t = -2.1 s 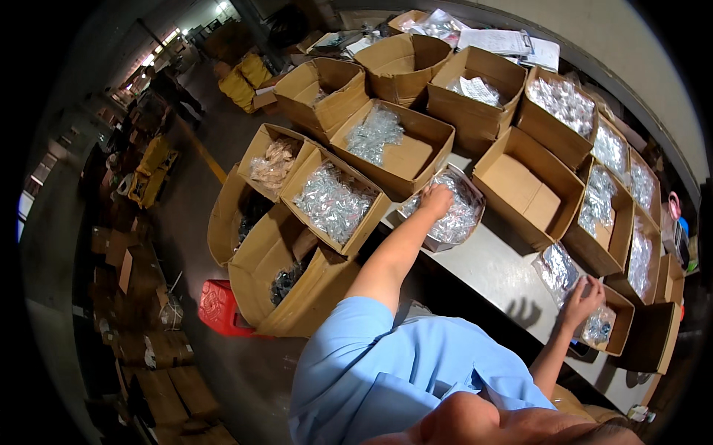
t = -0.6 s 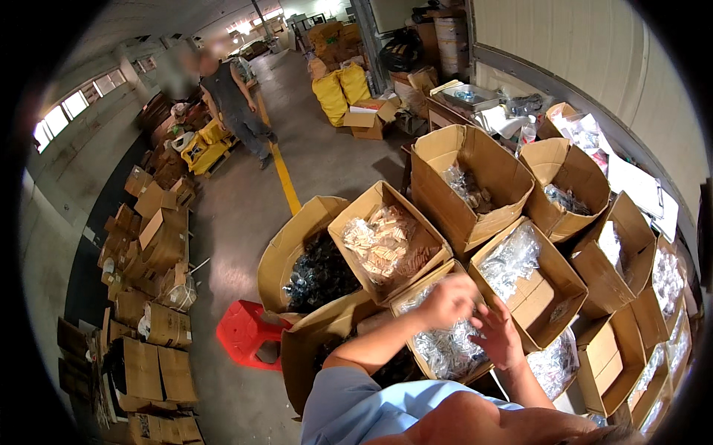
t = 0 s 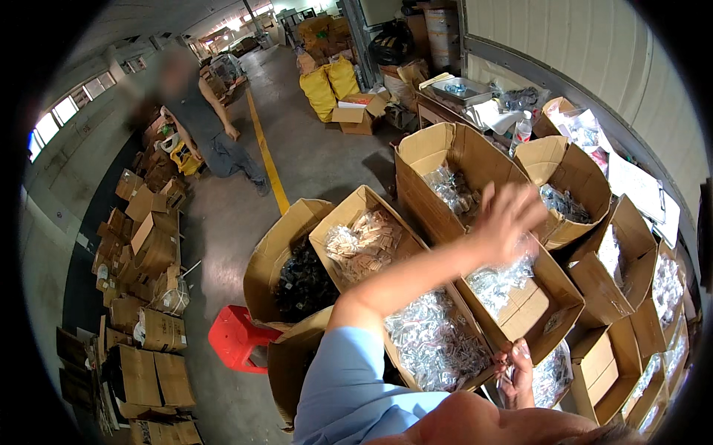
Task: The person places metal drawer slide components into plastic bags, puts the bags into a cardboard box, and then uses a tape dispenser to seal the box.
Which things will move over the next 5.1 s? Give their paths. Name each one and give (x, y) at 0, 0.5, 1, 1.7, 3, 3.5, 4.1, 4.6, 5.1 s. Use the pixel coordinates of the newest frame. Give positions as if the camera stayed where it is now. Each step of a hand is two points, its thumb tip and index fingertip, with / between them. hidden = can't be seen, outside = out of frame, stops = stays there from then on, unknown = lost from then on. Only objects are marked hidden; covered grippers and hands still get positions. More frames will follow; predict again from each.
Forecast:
left hand: (529, 249)/(540, 208) (450, 221)/(458, 209) (450, 228)/(454, 221) (495, 181)/(488, 181) outside outside outside (621, 441)/(619, 435) outside/(607, 441)
right hand: (514, 350)/(517, 347) (515, 366)/(516, 366) (510, 362)/(511, 362) (516, 359)/(508, 355) unknown

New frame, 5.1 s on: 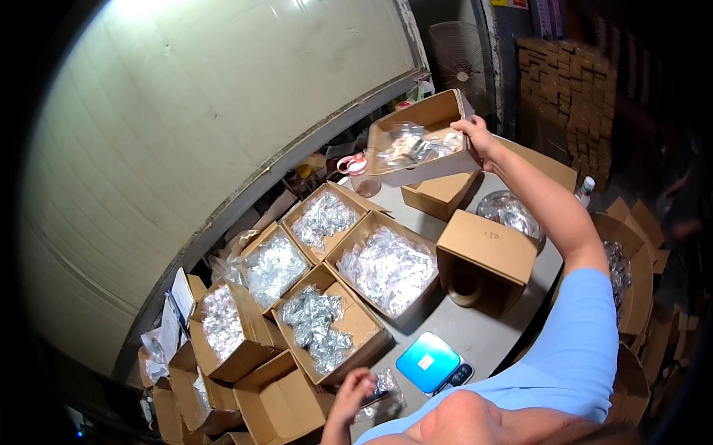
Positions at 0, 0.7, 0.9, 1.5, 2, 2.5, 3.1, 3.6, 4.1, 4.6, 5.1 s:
small white-sided cardboard tray: (423, 139) (444, 121) (432, 126) (425, 369) (436, 367) stops
left hand: (368, 383)/(368, 374) (396, 398)/(398, 396) (392, 388)/(395, 387) (383, 378)/(394, 378) (393, 388)/(388, 373) (410, 434)/(409, 413) unknown
right hand: (450, 124)/(462, 120) (449, 152)/(444, 116) (445, 135)/(475, 110) (483, 352)/(488, 328) (517, 425)/(535, 410) (510, 431)/(509, 425) outside outside outside stops

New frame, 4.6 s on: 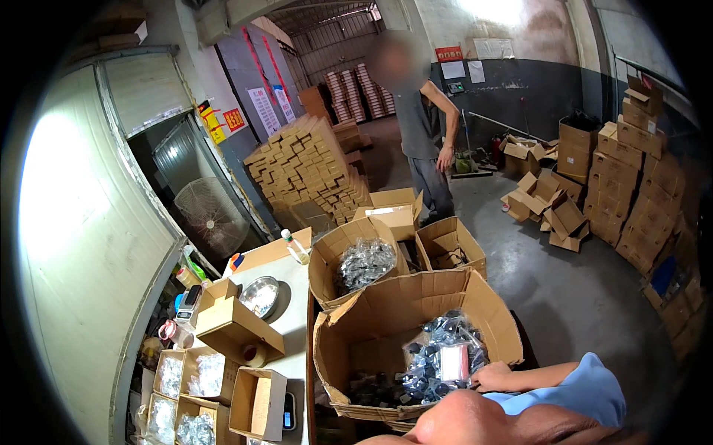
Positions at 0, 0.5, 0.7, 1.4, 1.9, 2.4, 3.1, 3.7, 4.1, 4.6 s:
right hand: (479, 390)/(477, 384) (479, 391)/(479, 383) (476, 391)/(476, 383) (479, 388)/(477, 382) (478, 389)/(477, 383) (307, 354)/(286, 327) (286, 364)/(261, 327) (298, 375)/(273, 336) (370, 394)/(343, 373) (442, 413)/(428, 407)

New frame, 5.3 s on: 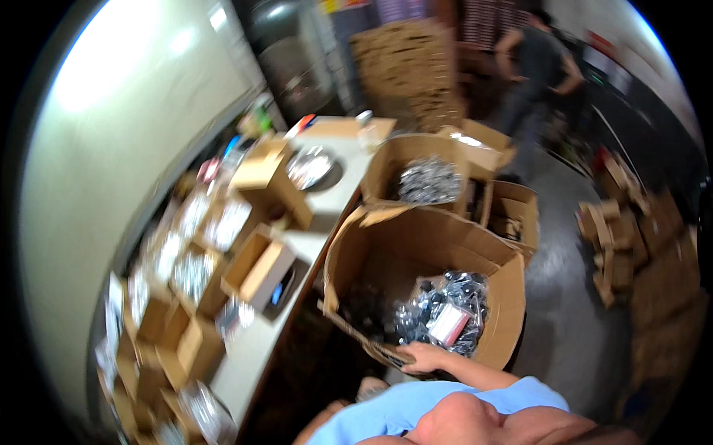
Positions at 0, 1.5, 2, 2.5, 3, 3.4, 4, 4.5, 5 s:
left hand: (344, 407)/(337, 400) outside outside outside outside outside outside outside outside
right hand: (403, 371)/(397, 349) (447, 406)/(423, 405) (385, 409)/(371, 409) (377, 433)/(360, 424) outside outside outside outside outside

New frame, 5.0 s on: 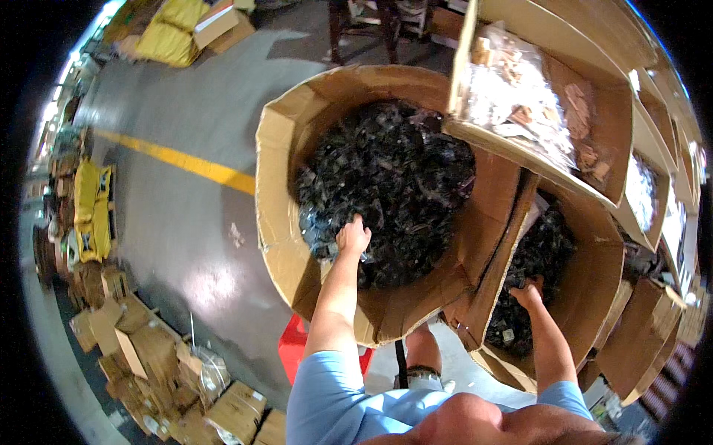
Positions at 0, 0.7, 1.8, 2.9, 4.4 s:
clear bag of black plastic parts: hidden (342, 227) (544, 354) (664, 260) hidden
clear bag of black caster wheels: hidden (546, 320) (547, 427) (660, 319) (693, 254)
left hand: (365, 232)/(357, 223) (354, 244)/(349, 242) (587, 406)/(578, 414) (689, 317)/(692, 309) unknown
right hand: (508, 290)/(525, 283) (585, 361)/(577, 340) outside (673, 354)/(679, 336) unknown

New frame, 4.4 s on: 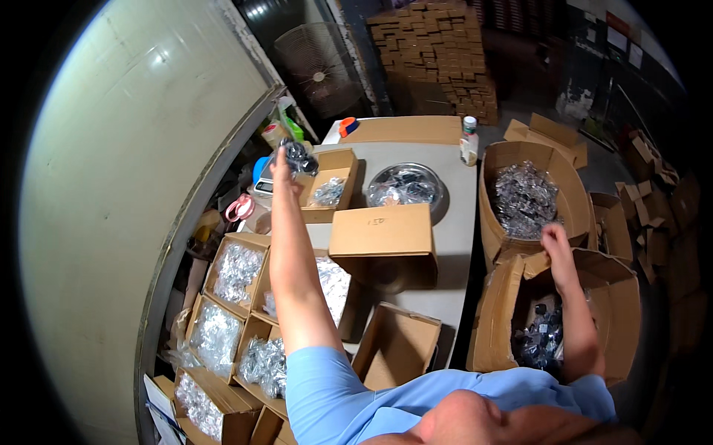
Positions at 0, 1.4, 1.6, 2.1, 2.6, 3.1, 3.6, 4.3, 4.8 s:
clear bag of black plastic parts: (296, 157) (320, 174) stops
zip bag of black round parts: hidden hidden (534, 338) (493, 315) (308, 186) (323, 189) stops
zip bag of black round parts: hidden hidden hidden (538, 292) (410, 191) stops
left hand: (282, 149)/(280, 156) (487, 361)/(484, 347) (513, 348)/(511, 330) (503, 301)/(506, 282) (285, 180)/(295, 189) (392, 308)/(389, 299) (428, 327)/(426, 321) (428, 320)/(426, 315) (423, 319)/(421, 315)
right hand: (544, 238)/(541, 233) (524, 353)/(524, 352) (544, 342)/(545, 340) (555, 258)/(551, 267) (445, 185)/(442, 192) (533, 219)/(538, 218) (512, 232)/(518, 233) (507, 209)/(513, 211) (429, 150)/(441, 159)

